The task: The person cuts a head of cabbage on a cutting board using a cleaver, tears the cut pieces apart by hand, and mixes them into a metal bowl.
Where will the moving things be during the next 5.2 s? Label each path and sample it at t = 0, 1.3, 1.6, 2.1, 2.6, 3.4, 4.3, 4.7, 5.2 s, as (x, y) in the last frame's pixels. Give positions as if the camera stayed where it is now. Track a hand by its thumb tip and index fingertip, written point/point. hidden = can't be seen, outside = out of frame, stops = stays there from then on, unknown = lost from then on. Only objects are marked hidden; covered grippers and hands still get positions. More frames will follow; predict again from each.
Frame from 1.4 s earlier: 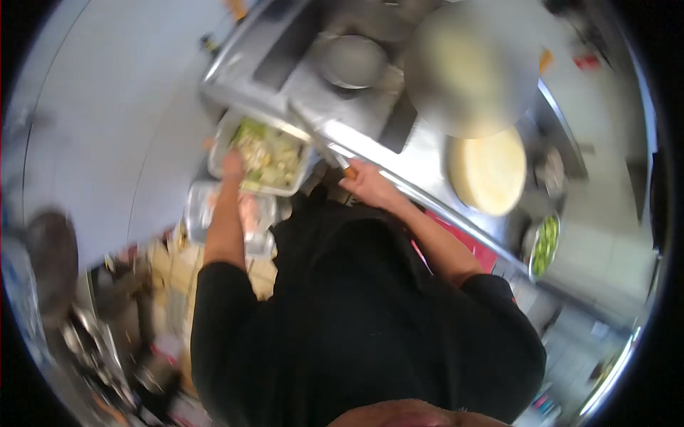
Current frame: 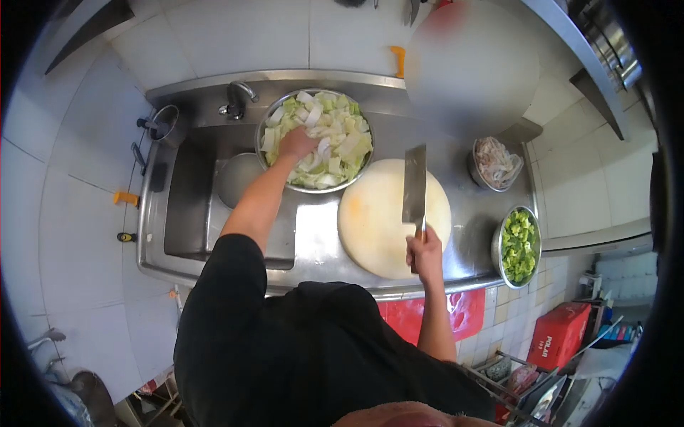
cleaver with wooden handle: (416, 192) (350, 55) stops
chopped cabbage pieces: (321, 139) (315, 140) (309, 142) stops
left hand: (321, 141)/(305, 131) (304, 152)/(304, 149) (303, 132)/(297, 129) (291, 158)/(292, 128) (296, 147)/(293, 120) (282, 139)/(283, 135) (291, 116)/(296, 110) (288, 102)/(293, 95) (272, 118)/(273, 105)
right hand: (409, 238)/(411, 229) (314, 156)/(319, 135) (320, 124)/(326, 114) (318, 171)/(327, 142) (314, 142)/(312, 124) (331, 131)/(330, 120) (324, 130)/(324, 121) (328, 131)/(331, 122) (311, 128)/(313, 120)

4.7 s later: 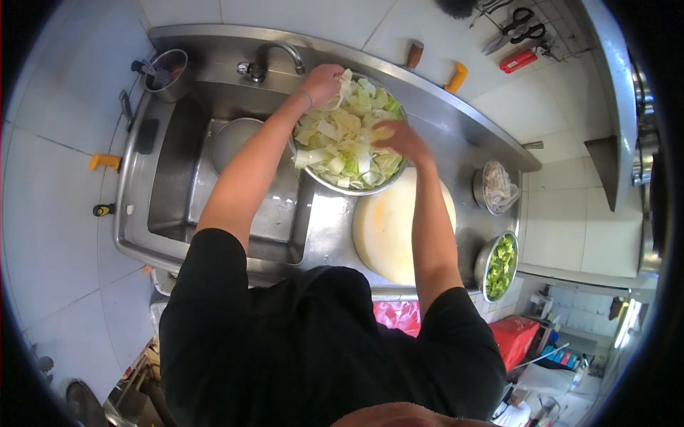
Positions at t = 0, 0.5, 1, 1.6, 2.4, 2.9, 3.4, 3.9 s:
left hand: (339, 84)/(344, 77) (313, 97)/(315, 81) (334, 119)/(347, 107) (336, 119)/(336, 116) (361, 115)/(360, 108) (356, 111)/(359, 110) (343, 95)/(343, 90) (330, 182)/(322, 138)
right hand: (378, 132)/(382, 121) (353, 119)/(355, 110) (392, 114)/(385, 114) (351, 135)/(357, 123) (363, 110)/(365, 104) (375, 113)/(369, 107) (374, 107)/(370, 99) (355, 184)/(370, 141)

